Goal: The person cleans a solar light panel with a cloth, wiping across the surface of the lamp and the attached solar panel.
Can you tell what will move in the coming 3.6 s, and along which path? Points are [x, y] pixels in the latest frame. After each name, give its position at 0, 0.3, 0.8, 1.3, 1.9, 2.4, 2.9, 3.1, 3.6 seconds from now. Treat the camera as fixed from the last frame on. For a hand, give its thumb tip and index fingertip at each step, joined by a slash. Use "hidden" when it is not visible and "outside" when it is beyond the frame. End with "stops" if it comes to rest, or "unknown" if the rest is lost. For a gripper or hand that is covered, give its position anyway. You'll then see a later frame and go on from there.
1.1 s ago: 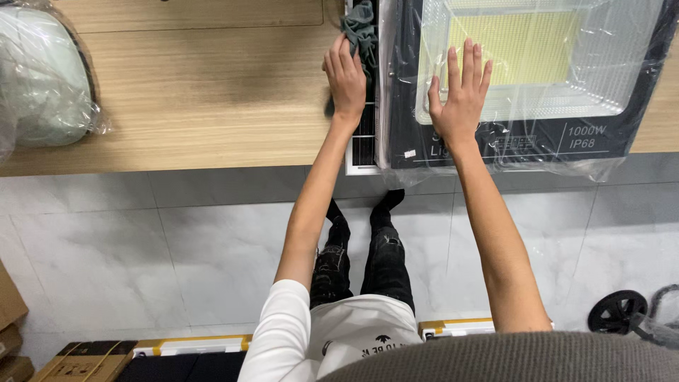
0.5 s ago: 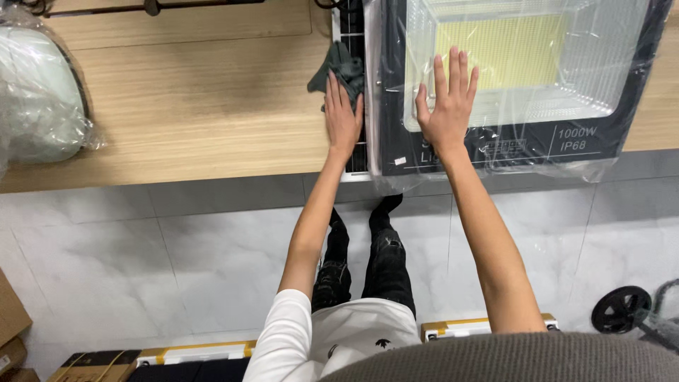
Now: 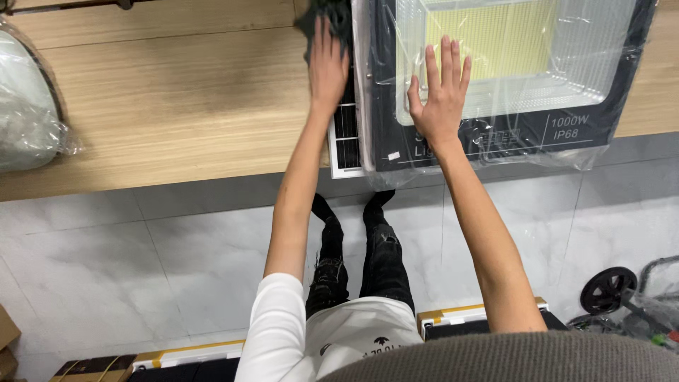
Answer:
dark gray-green cloth: [325, 21] [334, 128] [327, 78] [326, 42] [325, 181] [430, 166] [502, 168] [513, 168] [561, 160]
left hand: [345, 47]/[336, 39] [354, 152]/[345, 140] [347, 103]/[338, 101] [344, 77]/[334, 70] [322, 190]/[320, 186] [453, 195]/[457, 172] [506, 216]/[536, 192] [477, 196]/[503, 181] [440, 186]/[452, 166]
right hand: [415, 78]/[429, 44] [415, 79]/[429, 46] [409, 81]/[422, 48] [411, 81]/[424, 47] [401, 122]/[421, 94] [474, 294]/[475, 285] [525, 201]/[540, 194] [513, 181]/[540, 172] [542, 158]/[602, 161]

